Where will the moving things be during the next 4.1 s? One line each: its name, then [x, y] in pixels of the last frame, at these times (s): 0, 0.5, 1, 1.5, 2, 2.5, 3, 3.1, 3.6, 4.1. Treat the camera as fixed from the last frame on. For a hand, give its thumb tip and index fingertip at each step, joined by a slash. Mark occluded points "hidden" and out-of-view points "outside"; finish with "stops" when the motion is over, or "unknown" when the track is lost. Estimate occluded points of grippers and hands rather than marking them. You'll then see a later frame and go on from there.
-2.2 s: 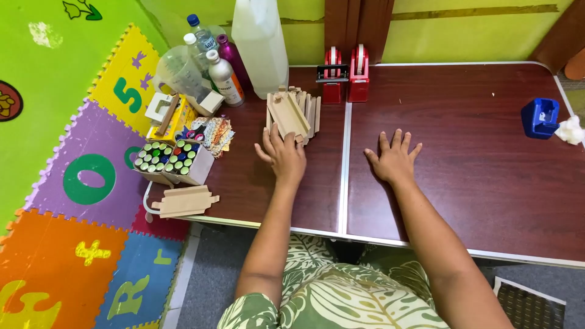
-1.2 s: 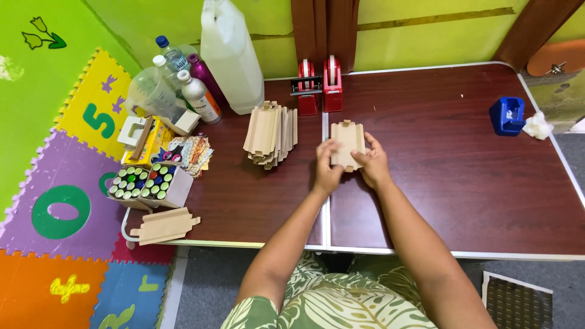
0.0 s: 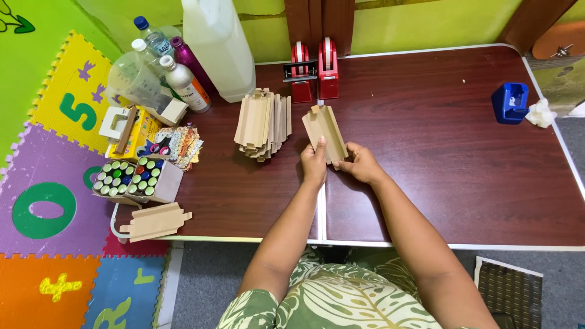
brown cardboard box blank: [324, 135] [343, 145] [365, 165] [343, 145] [349, 150] [352, 152] [345, 155] [344, 153] [335, 159] [324, 154]
left hand: [323, 137]/[326, 141] [340, 147]/[338, 152] [356, 166]/[353, 169] [343, 146]/[342, 150] [349, 153]/[346, 159] [350, 152]/[349, 149] [343, 151]/[342, 156] [341, 149]/[340, 156] [332, 140]/[330, 148] [315, 139]/[314, 141]
right hand: [333, 164]/[334, 151] [344, 152]/[357, 128] [383, 127]/[377, 138] [362, 140]/[359, 139] [350, 147]/[356, 148] [350, 148]/[354, 149] [349, 148]/[347, 152] [346, 149]/[345, 151] [337, 158]/[336, 155] [331, 161]/[332, 156]

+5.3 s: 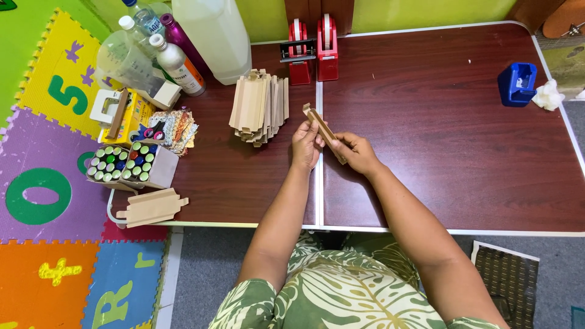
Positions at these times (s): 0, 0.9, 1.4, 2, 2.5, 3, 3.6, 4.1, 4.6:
brown cardboard box blank: [325, 133] [313, 121] [315, 124] [317, 122] [318, 119] [324, 124] [345, 138] [342, 139] [340, 140]
left hand: [316, 120]/[318, 120] [309, 118]/[313, 116] [310, 119]/[313, 120] [316, 121]/[322, 118] [315, 121]/[323, 118] [321, 124]/[328, 121] [344, 137]/[346, 131] [341, 135]/[345, 130] [340, 134]/[345, 131]
right hand: [332, 142]/[328, 139] [337, 144]/[338, 135] [333, 147]/[338, 134] [328, 146]/[331, 141] [327, 147]/[328, 146] [326, 148]/[327, 132] [358, 125]/[362, 116] [356, 125]/[360, 116] [353, 127]/[367, 116]

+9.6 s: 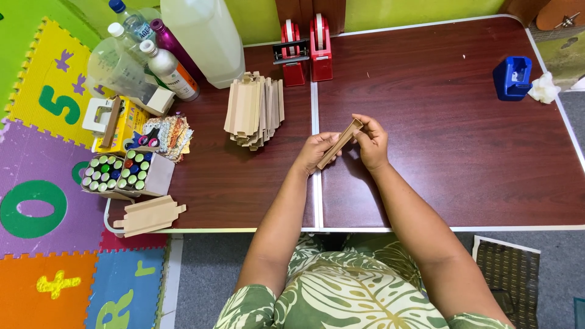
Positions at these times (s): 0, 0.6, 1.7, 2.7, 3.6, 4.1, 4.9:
brown cardboard box blank: [339, 144] [336, 143] [327, 123] [317, 121] stops
left hand: [338, 135]/[343, 133] [336, 135]/[340, 133] [296, 119]/[303, 110] [318, 125]/[324, 114] stops
right hand: [354, 130]/[354, 114] [355, 126]/[350, 111] [345, 129]/[351, 119] [326, 147]/[334, 136] [327, 149]/[329, 143] stops

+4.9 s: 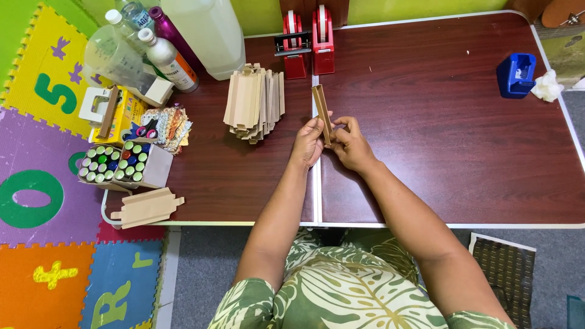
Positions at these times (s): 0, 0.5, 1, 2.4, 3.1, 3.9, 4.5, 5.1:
brown cardboard box blank: [323, 116] [324, 116] [326, 117] [319, 113] [416, 80] [426, 80] stops
right hand: [328, 144]/[332, 139] [330, 145]/[334, 141] [328, 148]/[335, 142] [333, 135]/[339, 126] [411, 103]/[423, 103] [419, 103]/[434, 103] [416, 103]/[437, 101] [363, 133]/[369, 127]

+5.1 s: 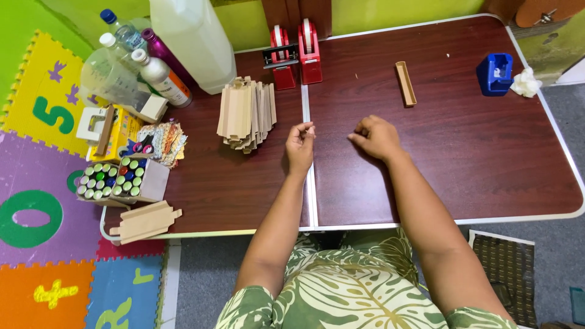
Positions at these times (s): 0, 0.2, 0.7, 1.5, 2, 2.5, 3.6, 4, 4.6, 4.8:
brown cardboard box blank: [235, 111] [235, 111] [235, 111] [237, 109] [236, 109] [243, 91] [320, 130] [305, 128] [313, 137] [316, 142]
left hand: [312, 129]/[311, 123] [299, 127]/[300, 121] [246, 131]/[238, 126] [250, 132]/[248, 133] [244, 134]/[244, 134] [237, 125]/[241, 126] [319, 131]/[308, 120] [300, 122]/[292, 114] [308, 130]/[304, 127] [315, 134]/[311, 133]
right hand: [352, 138]/[358, 131] [354, 132]/[360, 129] [353, 129]/[358, 128] [355, 129]/[360, 129] [356, 129]/[360, 129] [356, 129]/[361, 128] [332, 138]/[335, 123] [328, 144]/[329, 139] [332, 130]/[332, 132] [325, 143]/[326, 136]

